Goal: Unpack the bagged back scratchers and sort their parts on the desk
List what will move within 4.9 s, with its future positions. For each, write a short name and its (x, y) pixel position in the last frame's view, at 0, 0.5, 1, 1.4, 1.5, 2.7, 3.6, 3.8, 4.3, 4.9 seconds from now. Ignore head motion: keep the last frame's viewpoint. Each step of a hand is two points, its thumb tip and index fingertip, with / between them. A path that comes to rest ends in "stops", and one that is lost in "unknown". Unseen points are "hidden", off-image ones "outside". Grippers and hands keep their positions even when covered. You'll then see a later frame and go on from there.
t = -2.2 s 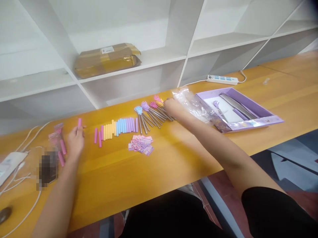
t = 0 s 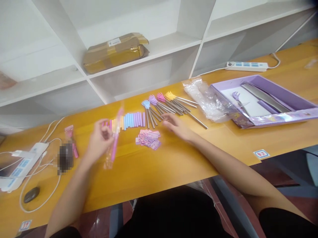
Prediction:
pink back scratcher with metal shaft: (117, 131) (154, 150) (149, 151) (151, 151) (150, 151) (149, 153) (158, 132) (162, 136) (163, 136) (158, 131)
pink handle grip: (114, 151) (141, 175) (136, 177) (134, 176) (134, 175) (132, 177) (152, 151) (154, 154) (153, 153) (152, 149)
clear plastic bag: (114, 142) (147, 164) (143, 166) (143, 168) (142, 167) (144, 164) (167, 114) (186, 87) (256, 13) (194, 91)
left hand: (111, 136)/(107, 121) (157, 152)/(155, 142) (155, 153)/(154, 149) (157, 156)/(156, 153) (156, 156)/(155, 154) (157, 159)/(160, 148) (154, 160)/(158, 160) (154, 160)/(159, 162) (154, 156)/(156, 162) (152, 150)/(154, 159)
right hand: (163, 122)/(160, 118) (153, 135)/(149, 133) (155, 138)/(155, 137) (159, 137)/(159, 136) (161, 132)/(163, 131) (161, 130)/(163, 133) (166, 103)/(168, 109) (178, 87)/(177, 95) (224, 57)/(220, 57) (189, 96)/(186, 97)

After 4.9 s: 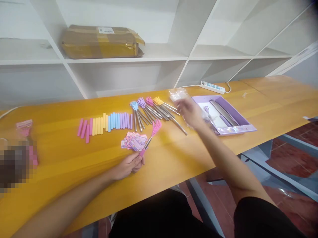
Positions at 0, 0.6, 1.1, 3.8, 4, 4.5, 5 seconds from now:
pink back scratcher with metal shaft: (152, 136) (168, 146) (214, 184) (155, 108) stops
pink handle grip: (142, 154) (151, 166) (169, 202) (78, 131) (76, 131) stops
pink back scratcher with metal shaft: (26, 133) (26, 133) (26, 133) (26, 133) (28, 131) (31, 128) (34, 123)
pink handle grip: (34, 156) (34, 156) (34, 156) (34, 156) (32, 157) (27, 160) (20, 164)
clear plastic bag: (180, 100) (187, 109) stops
clear plastic bag: (28, 139) (28, 139) (28, 139) (28, 139) (28, 139) (29, 137) (31, 133)
left hand: (142, 155)/(143, 164) (150, 169)/(145, 179) (167, 212)/(161, 219) (78, 125)/(73, 123) (57, 123)/(53, 123) unknown
right hand: (179, 105)/(176, 105) (160, 157)/(157, 160) (200, 201)/(204, 213) (158, 106)/(155, 106) (162, 111)/(160, 107) (172, 118)/(168, 117) (169, 118)/(165, 117)

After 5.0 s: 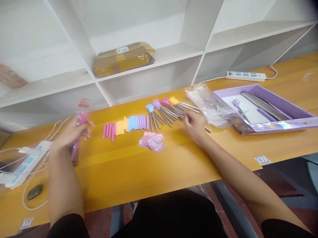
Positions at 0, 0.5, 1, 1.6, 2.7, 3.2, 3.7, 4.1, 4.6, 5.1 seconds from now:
pink back scratcher with metal shaft: (81, 126) (153, 154) (157, 151) (158, 150) (152, 155) (160, 136) (171, 143) (167, 137) (167, 136) (176, 143)
pink handle grip: (75, 152) (140, 183) (138, 179) (137, 176) (134, 174) (156, 153) (159, 158) (159, 155) (158, 154) (161, 159)
clear plastic bag: (79, 132) (149, 165) (153, 160) (153, 157) (148, 157) (162, 123) (195, 100) (208, 92) (196, 95) (206, 104)
left hand: (88, 127)/(92, 125) (161, 155)/(162, 143) (160, 154)/(163, 142) (160, 153)/(164, 151) (158, 158)/(167, 156) (160, 163)/(164, 164) (160, 161)/(157, 166) (160, 157)/(155, 163) (158, 152)/(157, 164) (162, 159)/(159, 169)
right hand: (184, 116)/(180, 115) (160, 139)/(159, 135) (161, 138)/(162, 136) (166, 133)/(170, 129) (163, 141)/(162, 144) (171, 120)/(170, 120) unknown

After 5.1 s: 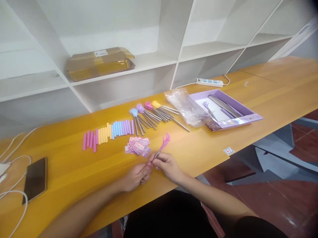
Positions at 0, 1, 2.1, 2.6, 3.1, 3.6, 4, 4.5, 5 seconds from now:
pink back scratcher with metal shaft: (161, 147) (177, 144) (163, 145) (175, 146) (155, 105) (151, 111) (153, 113) stops
pink handle grip: (149, 165) (160, 171) (149, 163) (151, 180) (93, 126) (82, 138) (86, 137) (84, 139) (84, 139)
bunch of pink and purple label cards: (138, 146) (138, 146) (138, 146) (138, 146) (138, 146) (138, 146) (137, 147) (136, 146) (134, 152)
left hand: (150, 165)/(147, 176) (156, 173)/(151, 188) (151, 162)/(154, 175) (152, 173)/(149, 192) (94, 126)/(98, 129) (80, 136)/(80, 136) (84, 135)/(82, 132) (137, 155)/(131, 140) (125, 151)/(124, 144)
right hand: (152, 160)/(150, 163) (171, 153)/(170, 160) (155, 154)/(154, 160) (172, 152)/(178, 161) (158, 108)/(158, 111) (154, 111)/(153, 111) (142, 137)/(144, 132) (139, 157)/(140, 138) (132, 162)/(129, 143)

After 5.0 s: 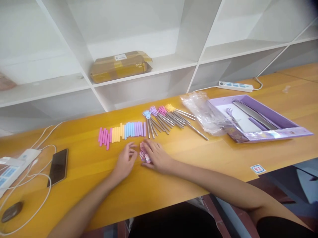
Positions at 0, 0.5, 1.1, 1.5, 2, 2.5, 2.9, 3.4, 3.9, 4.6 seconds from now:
bunch of pink and purple label cards: (145, 154) (154, 197) (174, 199) (150, 155) (152, 154) (148, 152) (147, 152) (145, 153) stops
left hand: (136, 152)/(135, 145) (130, 151)/(131, 148) (136, 159)/(138, 148) (148, 162)/(146, 148) (151, 157)/(151, 146) (148, 155)/(145, 154) (149, 154)/(148, 150) (147, 154)/(146, 153) (147, 153)/(146, 154) (147, 152)/(146, 151)
right hand: (142, 164)/(141, 144) (156, 221)/(146, 191) (172, 198)/(164, 195) (148, 160)/(144, 151) (148, 157)/(149, 149) (148, 148)/(149, 150) (147, 144)/(148, 147) (147, 146)/(146, 151) (148, 146)/(148, 149) (146, 148)/(143, 149)

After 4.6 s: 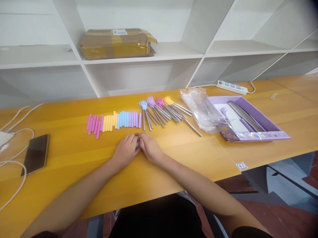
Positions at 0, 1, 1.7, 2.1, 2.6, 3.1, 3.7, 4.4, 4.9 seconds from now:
bunch of pink and purple label cards: (138, 143) (141, 143) (136, 144) (133, 144) (136, 148) (138, 150) (138, 153) (136, 148) (137, 147)
left hand: (140, 144)/(139, 143) (141, 145)/(140, 143) (137, 142)/(139, 139) (137, 139)/(133, 135) (142, 145)/(140, 137) (142, 148)/(143, 137) (145, 154)/(144, 152) (118, 126)/(123, 130) (133, 142)/(133, 143)
right hand: (140, 139)/(137, 141) (147, 138)/(142, 135) (134, 151)/(135, 132) (133, 154)/(127, 137) (135, 155)/(128, 143) (135, 156)/(132, 145) (138, 162)/(132, 151) (135, 154)/(129, 145) (136, 154)/(130, 144)

